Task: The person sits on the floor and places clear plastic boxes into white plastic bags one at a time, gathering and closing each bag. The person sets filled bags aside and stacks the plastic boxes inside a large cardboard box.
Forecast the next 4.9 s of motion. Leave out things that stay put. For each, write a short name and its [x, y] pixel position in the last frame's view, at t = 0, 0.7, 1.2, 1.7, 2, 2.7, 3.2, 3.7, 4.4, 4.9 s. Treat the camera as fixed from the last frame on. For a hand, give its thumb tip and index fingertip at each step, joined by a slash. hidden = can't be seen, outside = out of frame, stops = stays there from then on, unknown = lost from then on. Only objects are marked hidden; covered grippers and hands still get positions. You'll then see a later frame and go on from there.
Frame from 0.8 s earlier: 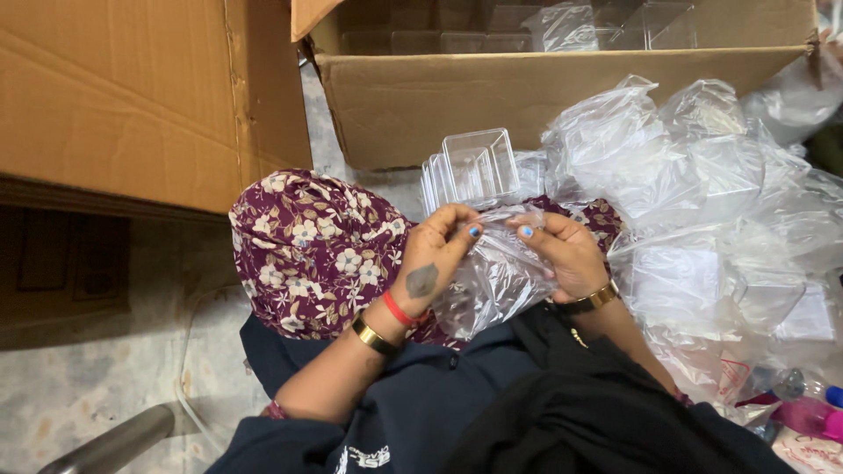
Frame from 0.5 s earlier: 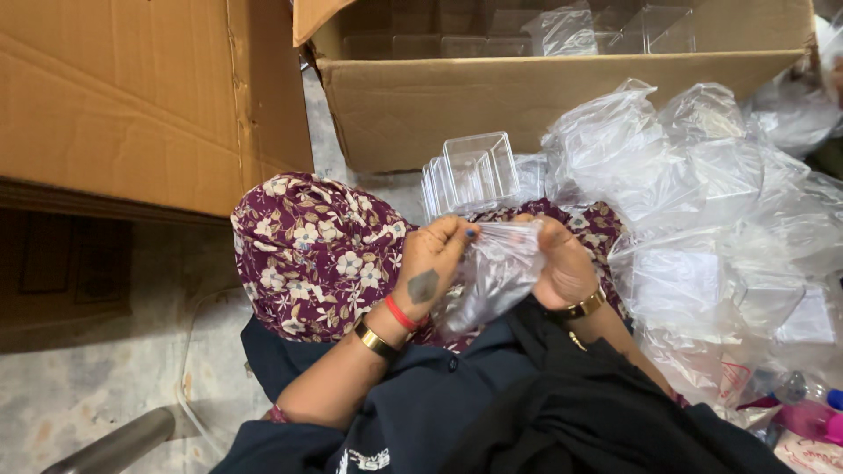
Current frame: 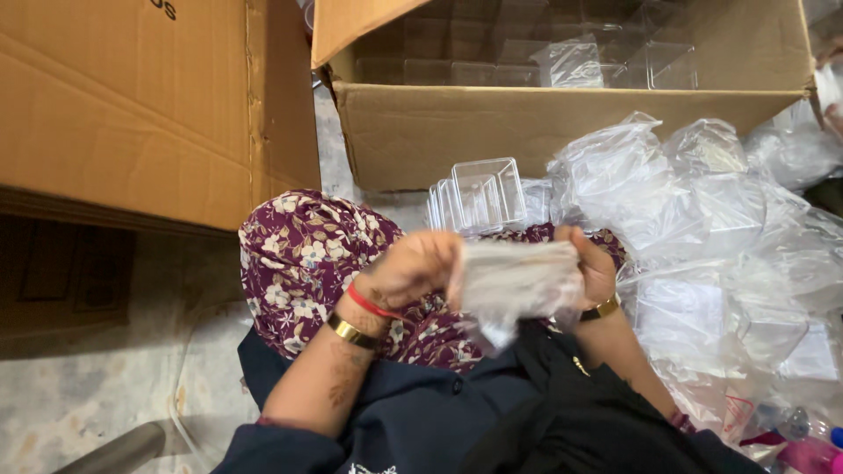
clear plastic bag: [516, 287] [489, 236] [502, 228] [450, 246] [628, 194] hidden hidden hidden hidden hidden
clear plastic box: [489, 194] [491, 207] [492, 215] [451, 255] [632, 198] hidden hidden hidden hidden hidden
bagged plastic box: hidden hidden hidden hidden hidden hidden hidden hidden [536, 235] [512, 222]
bagged plastic box: [678, 316] [678, 316] [678, 316] [678, 316] [678, 316] [678, 316] [678, 316] [672, 330] [742, 296] [685, 319]
left hand: [459, 251]/[455, 260] [441, 180]/[438, 165] [449, 177]/[448, 161] [417, 179]/[423, 184] [430, 172]/[423, 157] [428, 165]/[421, 155] [413, 163]/[410, 158] [415, 167]/[412, 161] [455, 204]/[451, 184] [493, 274]/[524, 245]
right hand: [572, 239]/[557, 252] [526, 187]/[521, 169] [512, 195]/[511, 181] [482, 260]/[490, 224] [631, 262]/[705, 222] [747, 339]/[842, 315] [678, 412]/[704, 368] [674, 385]/[691, 371] [788, 301]/[813, 310] [636, 368]/[711, 365]

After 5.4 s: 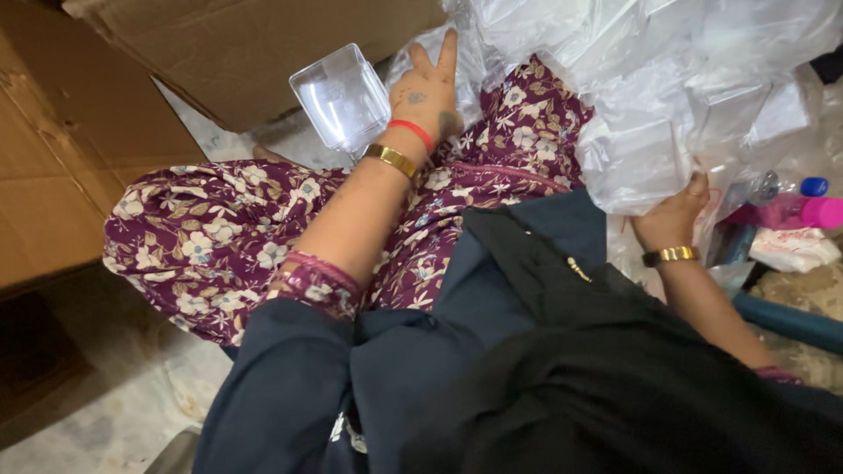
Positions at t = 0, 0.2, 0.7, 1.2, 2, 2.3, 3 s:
bagged plastic box: [441, 82] [471, 71] [637, 9] [572, 37] hidden hidden hidden
printed packet of white bags: [680, 234] [680, 234] [655, 239] [726, 256] [375, 249] [312, 267] [277, 315]
left hand: [449, 124]/[449, 27] [493, 133]/[483, 25] [642, 55]/[738, 10] [551, 156]/[540, 80] [308, 305]/[303, 299] [252, 346]/[243, 344] [255, 365]/[241, 363]
right hand: [643, 192]/[688, 172] [715, 181]/[732, 168] [710, 179]/[721, 159] [810, 38]/[797, 30] [356, 295]/[290, 238] [374, 318]/[304, 296] [379, 287]/[320, 275]

